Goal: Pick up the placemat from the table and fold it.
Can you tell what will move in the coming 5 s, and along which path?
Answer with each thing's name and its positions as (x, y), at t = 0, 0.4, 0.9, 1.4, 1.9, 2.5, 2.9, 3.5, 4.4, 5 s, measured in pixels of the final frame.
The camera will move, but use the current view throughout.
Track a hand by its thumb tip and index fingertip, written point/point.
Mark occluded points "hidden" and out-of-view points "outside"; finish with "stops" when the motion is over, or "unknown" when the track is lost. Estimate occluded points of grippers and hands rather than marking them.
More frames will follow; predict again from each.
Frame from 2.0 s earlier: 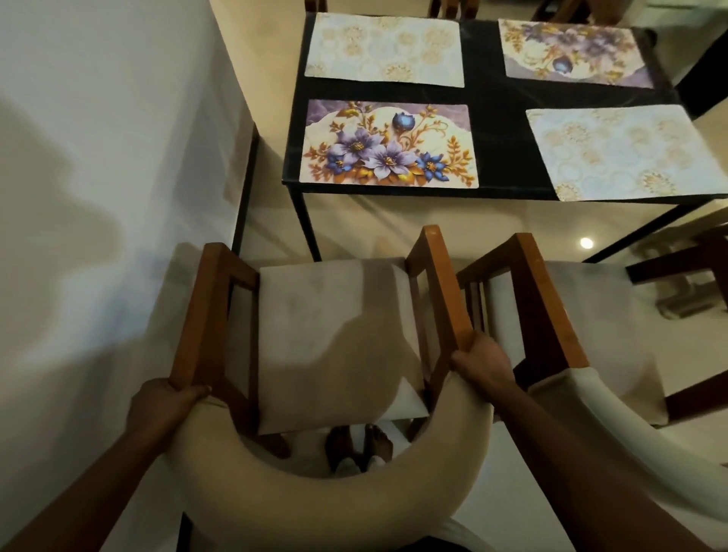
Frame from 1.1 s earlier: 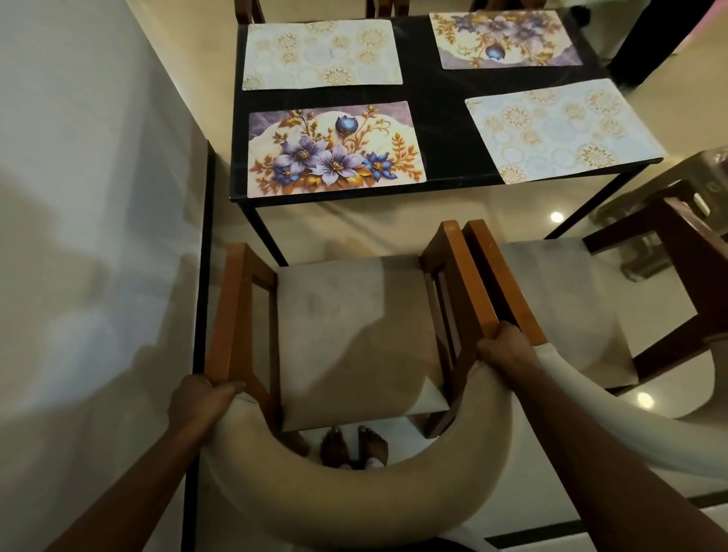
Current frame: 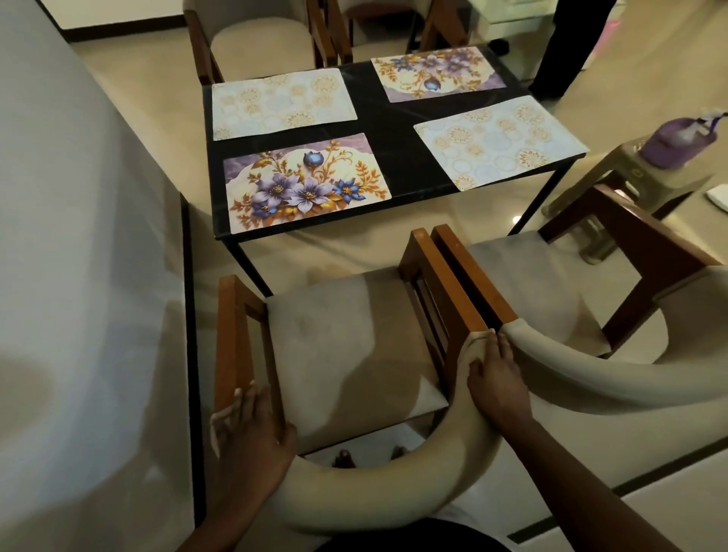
left hand: (291, 421)/(265, 387) (373, 413)/(362, 387) (535, 353)/(519, 330) (609, 313)/(593, 292) (716, 297)/(691, 279) outside outside outside (612, 55)/(597, 54) (546, 40)/(532, 44)
right hand: (474, 359)/(494, 331) (482, 395)/(478, 359) (606, 362)/(588, 339) (684, 344)/(669, 322) outside outside outside outside (630, 53)/(614, 50) (551, 26)/(536, 26)

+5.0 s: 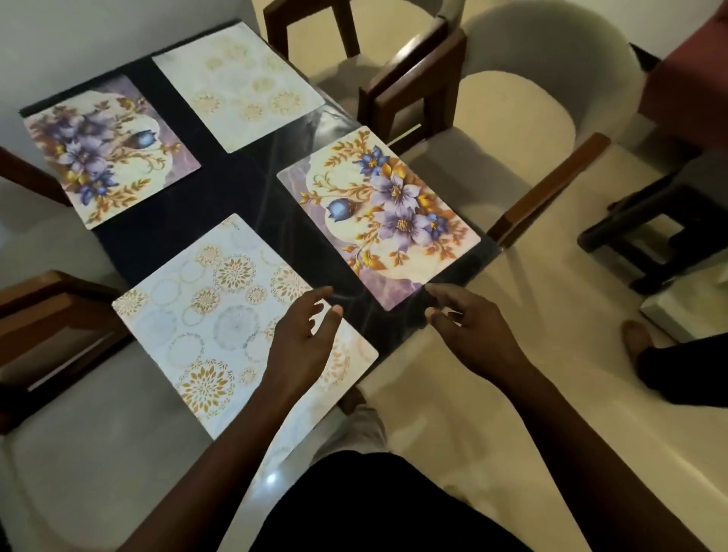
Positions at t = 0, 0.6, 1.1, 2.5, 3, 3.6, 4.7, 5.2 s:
purple floral placemat: (379, 214) (373, 217) (373, 225) (297, 269) (256, 343) (267, 353) (251, 359) (251, 359)
left hand: (334, 305)/(333, 288) (352, 246)/(356, 245) (360, 235)/(369, 240) (295, 307)/(279, 303) (224, 400)/(206, 401) (223, 358)/(193, 362) (236, 132)/(224, 138) (225, 111)/(207, 103)
right hand: (430, 311)/(426, 286) (439, 221)/(436, 209) (448, 204)/(440, 197) (389, 230)/(381, 220) (327, 306)/(323, 292) (318, 291)/(323, 284) (315, 98)/(312, 91) (315, 82)/(318, 81)

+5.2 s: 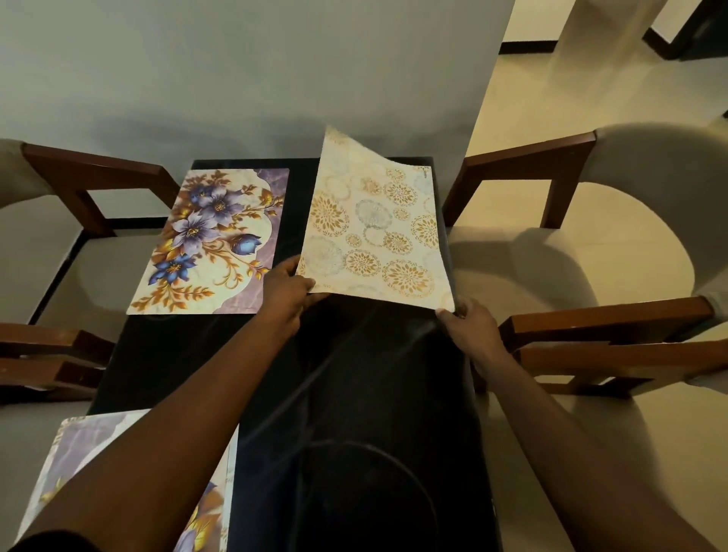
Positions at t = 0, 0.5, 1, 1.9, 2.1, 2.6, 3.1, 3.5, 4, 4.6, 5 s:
purple floral placemat: (214, 237) (214, 237) (214, 237) (214, 237) (214, 237) (214, 237) (214, 237) (218, 239) (207, 239) (147, 438) (152, 515)
white placemat with gold circles: (373, 228) (293, 275) (188, 423) (203, 495) (202, 511) stops
left hand: (312, 284)/(306, 261) (171, 406)/(172, 368) outside outside outside outside (94, 327)/(98, 315) (126, 297)/(128, 285) (78, 325)/(81, 306) outside outside
right hand: (440, 307)/(450, 298) (359, 391)/(359, 371) outside outside outside (207, 521)/(213, 502) (207, 341)/(241, 316) (222, 324)/(250, 304) (209, 332)/(247, 318) outside outside

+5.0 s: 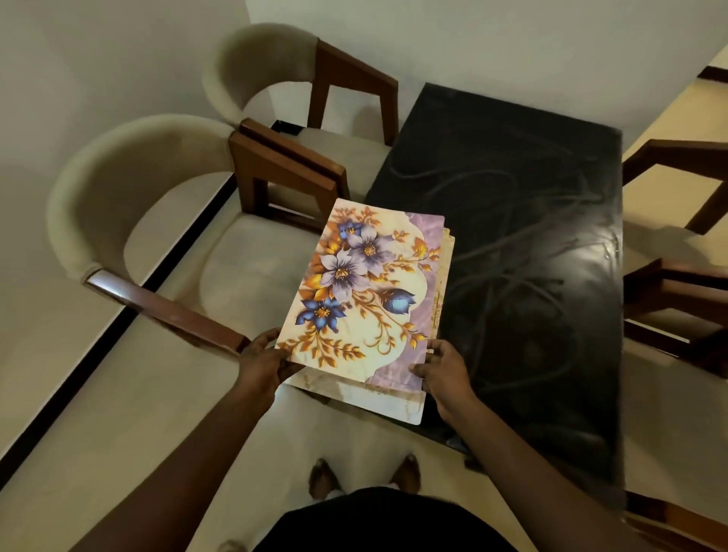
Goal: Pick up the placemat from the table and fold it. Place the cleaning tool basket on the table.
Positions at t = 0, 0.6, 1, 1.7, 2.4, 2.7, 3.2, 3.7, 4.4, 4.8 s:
purple plastic basket: hidden hidden hidden outside outside outside outside outside outside (350, 475)
left hand: (288, 352)/(285, 335) (272, 353)/(269, 343) (265, 378)/(268, 369) outside outside outside outside outside outside outside
right hand: (410, 367)/(418, 349) (409, 384)/(424, 365) (378, 381)/(378, 369) (345, 500)/(333, 492) outside outside outside outside outside (425, 479)/(413, 456)

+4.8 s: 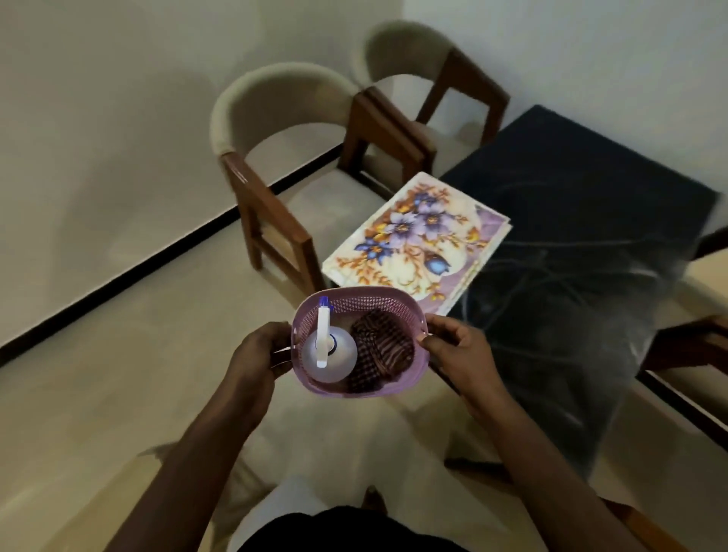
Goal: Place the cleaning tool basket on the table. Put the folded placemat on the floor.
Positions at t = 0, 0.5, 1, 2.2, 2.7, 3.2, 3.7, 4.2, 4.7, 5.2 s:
purple floral placemat: (417, 241) (417, 241) (417, 241) (417, 256) (416, 258) (418, 254) (421, 241) (389, 242) (264, 321) (130, 494)
purple plastic basket: (359, 341) (496, 309) (552, 329) (549, 335) stops
left hand: (285, 333)/(300, 337) (446, 259)/(463, 271) (519, 273)/(527, 292) (377, 223)/(378, 227) (339, 243)/(340, 251) (361, 240)/(363, 241) (361, 232)/(371, 220) (339, 265)/(337, 251) (214, 418)/(206, 388) outside
right hand: (420, 340)/(418, 319) (559, 317)/(565, 303) (621, 343)/(626, 334) (525, 196)/(530, 185) (414, 257)/(426, 256) (434, 290)/(448, 293) (446, 289)/(454, 301) (446, 307)/(449, 300) (352, 355)/(349, 340) (215, 493)/(219, 472)

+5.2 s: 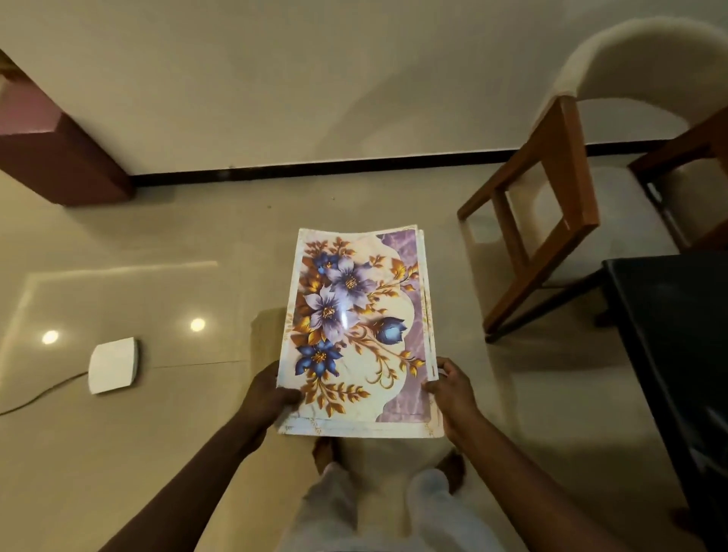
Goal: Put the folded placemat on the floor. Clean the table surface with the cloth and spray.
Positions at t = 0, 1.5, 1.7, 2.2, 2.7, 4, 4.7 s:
purple floral placemat: (356, 328) (330, 347) (330, 347) (330, 347) hidden hidden hidden
left hand: (304, 397)/(304, 373) (361, 374)/(368, 363) (450, 388)/(459, 376) outside outside outside outside
right hand: (419, 376)/(425, 364) (412, 394)/(411, 383) (501, 415)/(498, 401) outside outside outside outside

